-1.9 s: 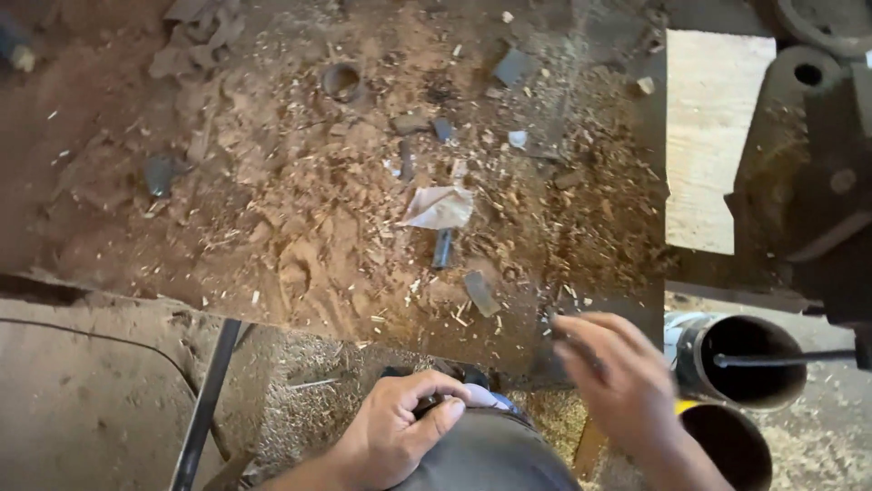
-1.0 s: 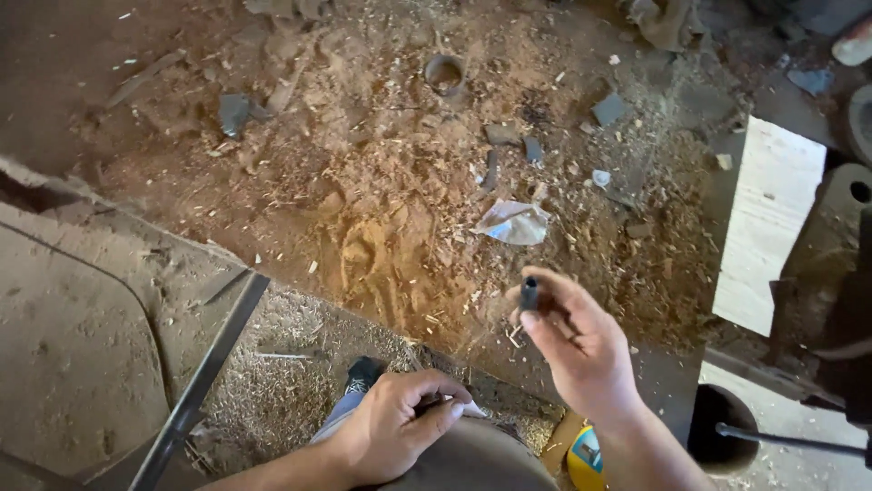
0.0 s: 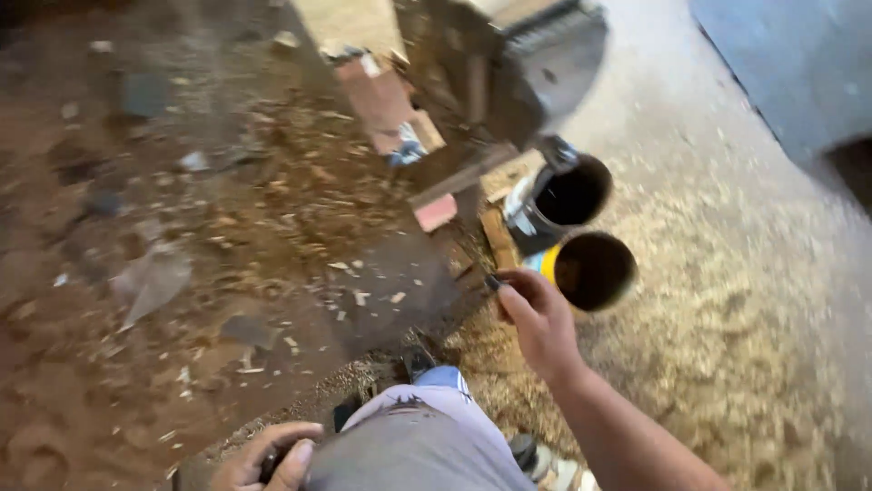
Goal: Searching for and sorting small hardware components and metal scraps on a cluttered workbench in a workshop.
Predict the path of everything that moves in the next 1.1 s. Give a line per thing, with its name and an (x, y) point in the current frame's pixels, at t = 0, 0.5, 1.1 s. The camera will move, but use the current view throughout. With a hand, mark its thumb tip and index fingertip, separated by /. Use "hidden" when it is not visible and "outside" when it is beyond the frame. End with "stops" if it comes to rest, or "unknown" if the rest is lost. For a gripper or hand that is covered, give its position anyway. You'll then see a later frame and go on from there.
handful of bolts and small hardware: (272, 460) (310, 447) (277, 473)
left hand: (307, 443)/(320, 432) (345, 431)/(355, 423) (304, 458)/(335, 431)
right hand: (504, 291)/(494, 280) (620, 297)/(632, 300) (509, 263)/(508, 270)

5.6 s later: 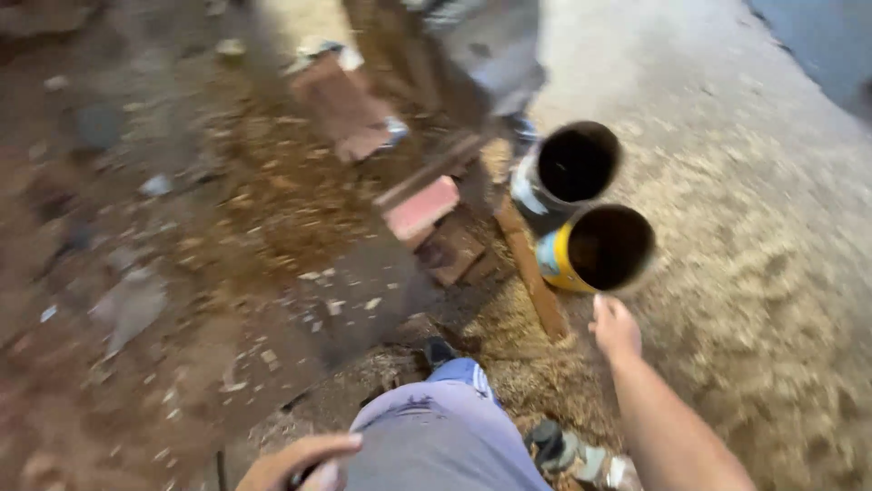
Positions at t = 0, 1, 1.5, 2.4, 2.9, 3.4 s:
crumpled clear plastic bag: (131, 307) (131, 307) (106, 335) (50, 400) (50, 400) (32, 397)
small narrow dark metal strip: hidden (57, 300) (57, 300) (62, 304) outside (51, 364)
right hand: (598, 296)/(598, 303) (206, 366)/(185, 332) (72, 384)/(76, 354) outside/(7, 340) outside outside

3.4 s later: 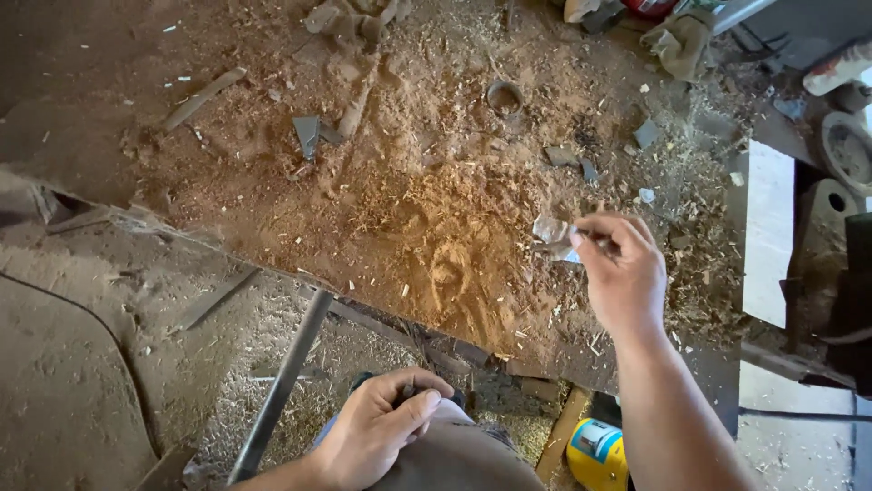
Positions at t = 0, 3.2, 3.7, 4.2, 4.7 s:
crumpled clear plastic bag: (557, 239) hidden hidden hidden (598, 247)
handful of bolts and small hardware: (406, 394) outside outside hidden hidden
left hand: (436, 393)/(452, 401) outside outside outside outside

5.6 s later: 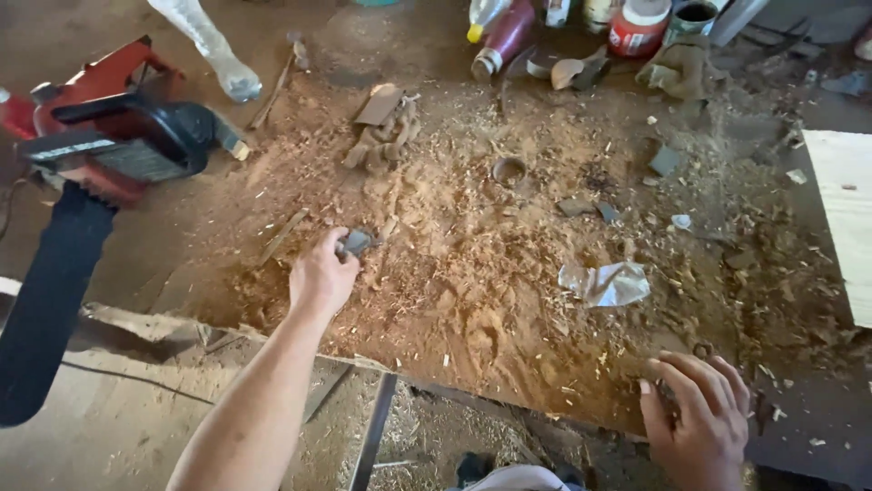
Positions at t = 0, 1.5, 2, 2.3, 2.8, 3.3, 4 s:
angular blue-gray metal plate: (354, 241) outside stops
wide metal ring: (510, 172) (510, 172) (510, 172) (510, 172) (510, 172) (529, 175) (506, 162)
left hand: (351, 255)/(343, 231) outside unknown

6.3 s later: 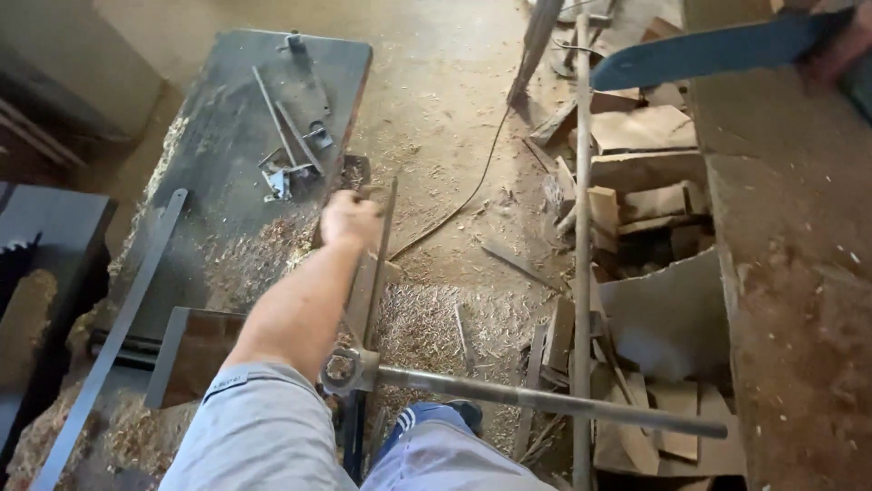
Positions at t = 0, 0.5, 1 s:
left hand: (370, 211)/(367, 210) (274, 236)/(273, 245) (294, 195)/(285, 206)

